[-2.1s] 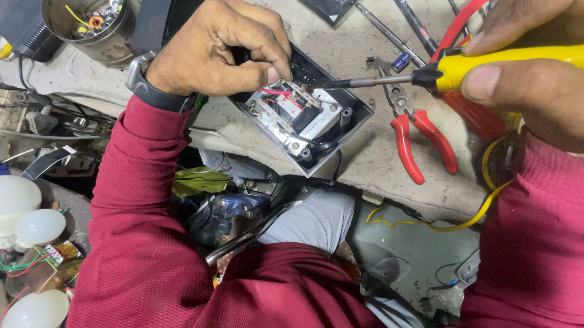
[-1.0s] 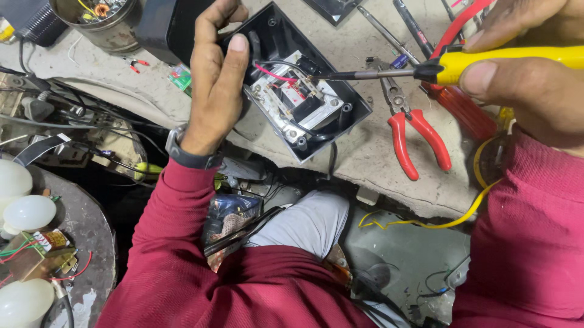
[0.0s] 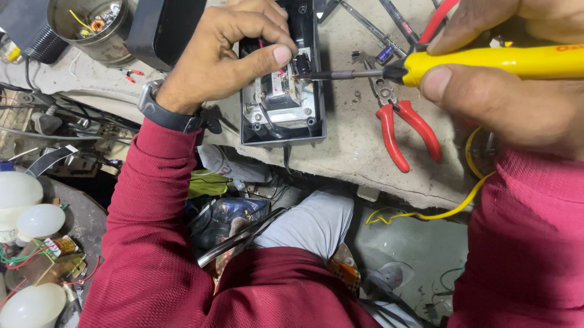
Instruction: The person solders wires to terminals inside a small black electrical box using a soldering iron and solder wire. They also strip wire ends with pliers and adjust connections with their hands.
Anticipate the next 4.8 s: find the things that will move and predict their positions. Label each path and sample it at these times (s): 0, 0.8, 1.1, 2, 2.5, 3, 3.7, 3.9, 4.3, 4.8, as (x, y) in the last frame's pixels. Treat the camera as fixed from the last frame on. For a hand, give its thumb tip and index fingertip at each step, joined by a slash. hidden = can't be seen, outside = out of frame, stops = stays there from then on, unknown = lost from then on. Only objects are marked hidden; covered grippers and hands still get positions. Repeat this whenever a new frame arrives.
yellow soldering iron: (447, 67) (440, 57) (436, 55) (414, 28) (385, 45) (385, 51) (384, 53) (385, 53) (382, 63) (389, 78)
thin black wire: (289, 56) (292, 51) (289, 51) (251, 68) (247, 71) (247, 73) stops
left hand: (285, 56)/(285, 53) (289, 53)/(281, 51) (286, 53)/(279, 50) (249, 70)/(243, 66) (245, 73)/(241, 67) (245, 69)/(242, 68) (245, 73)/(241, 71) stops
right hand: (438, 83)/(446, 47) (441, 68)/(451, 43) (434, 66)/(435, 33) (423, 48)/(416, 19) (396, 58)/(398, 40) (394, 65)/(403, 45) (397, 68)/(401, 48) (396, 66)/(401, 49) (388, 76)/(392, 59) (391, 87)/(401, 70)

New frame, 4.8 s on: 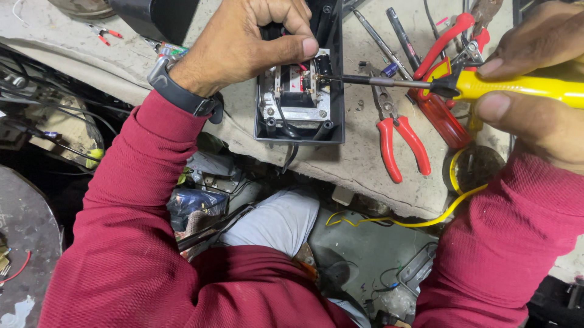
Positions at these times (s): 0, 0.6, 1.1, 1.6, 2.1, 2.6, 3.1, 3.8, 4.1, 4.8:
yellow soldering iron: (486, 87) (483, 86) (484, 91) (486, 91) (514, 78) (495, 85) (487, 89) stops
left hand: (311, 53)/(303, 46) (307, 52)/(301, 46) (308, 53)/(300, 47) (312, 57)/(303, 50) (309, 60)/(301, 53) (310, 54)/(301, 49) (310, 40)/(301, 50) (303, 54)/(296, 54) (303, 52)/(293, 50) (299, 52)/(291, 52)

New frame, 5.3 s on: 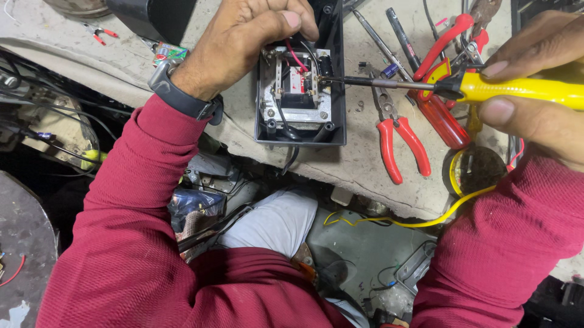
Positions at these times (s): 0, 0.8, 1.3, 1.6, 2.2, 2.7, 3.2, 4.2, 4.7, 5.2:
yellow soldering iron: (490, 88) (489, 89) (489, 88) (491, 89) (488, 88) (497, 91) (498, 89) (516, 82) (496, 73) (489, 74)
thin black wire: (311, 53) (305, 49) (306, 48) (307, 49) (308, 54) (313, 62) (309, 64) (317, 65) (308, 54) (307, 53)
left hand: (291, 21)/(308, 38) (270, 16)/(301, 23) (284, 37)/(302, 31) (294, 37)/(298, 42) (307, 49)/(297, 47) (310, 59)/(300, 54) (304, 61)/(297, 58) (313, 64)/(304, 60) (304, 46)/(298, 45) (303, 45)/(297, 44)
right hand: (489, 103)/(503, 79) (486, 104)/(503, 80) (487, 105)/(504, 81) (490, 107)/(506, 84) (488, 104)/(503, 80) (493, 104)/(519, 79) (508, 103)/(527, 73) (521, 100)/(536, 79) (518, 72)/(505, 66) (508, 75)/(506, 71)

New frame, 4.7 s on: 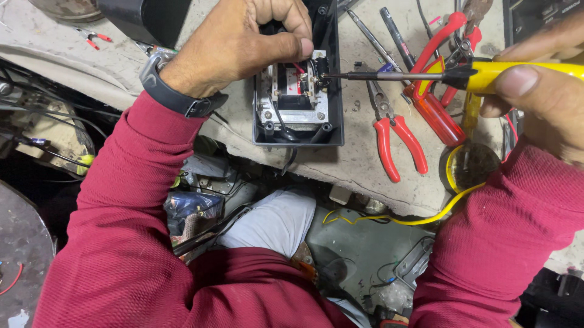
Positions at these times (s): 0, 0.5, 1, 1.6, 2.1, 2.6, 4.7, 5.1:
yellow soldering iron: (493, 77) (482, 76) (462, 91) (442, 102) (281, 140) outside outside (446, 282)
thin black wire: (310, 58) (309, 58) (307, 54) (305, 52) (275, 47) (251, 51) hidden (210, 49)
left hand: (306, 51)/(301, 50) (305, 49)/(299, 49) (304, 46)/(298, 46) (301, 44)/(292, 46) (267, 39)/(262, 38) (241, 40)/(246, 40) unknown
right hand: (514, 76)/(501, 69) (504, 79)/(502, 74) (485, 104)/(491, 93) (468, 117)/(482, 103) (380, 145)/(406, 141) (262, 196)/(296, 195) (503, 321)/(497, 315) (464, 259)/(441, 250)

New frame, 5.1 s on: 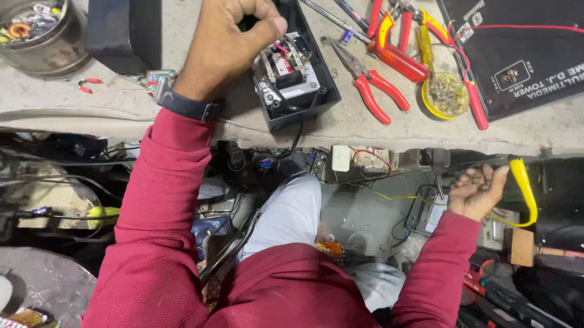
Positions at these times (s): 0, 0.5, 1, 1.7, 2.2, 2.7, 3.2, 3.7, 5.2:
thin black wire: (287, 40) (286, 37) (286, 37) (303, 36) (315, 23) (295, 37) (287, 47) (288, 47) (287, 39)
left hand: (277, 23)/(270, 31) (268, 12)/(275, 25) (270, 8)/(276, 26) outside/(289, 15) outside/(300, 10) (264, 11)/(269, 15) (277, 41)/(274, 31) (285, 39)/(276, 38) (279, 35)/(292, 29)
right hand: (512, 165)/(488, 167) (485, 221)/(450, 203) (392, 245)/(407, 256) (377, 234)/(399, 244) (386, 237)/(403, 248) (382, 253)/(394, 266) (375, 257)/(388, 259) stops

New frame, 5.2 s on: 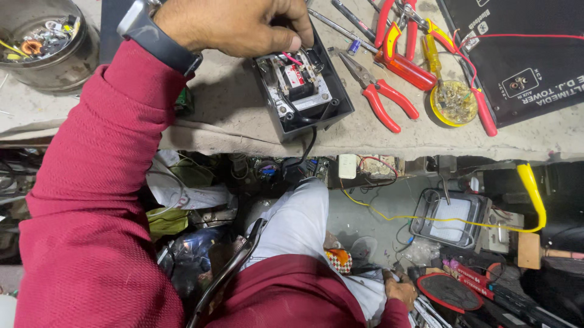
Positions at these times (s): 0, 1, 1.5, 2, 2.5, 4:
thin black wire: (301, 51) (302, 52) (298, 51) (296, 51) (297, 51) (287, 49)
left hand: (294, 47)/(307, 41) (308, 40)/(311, 18) (295, 47)/(306, 29) (277, 55)/(300, 42) (291, 34)/(301, 26) (264, 0)/outside

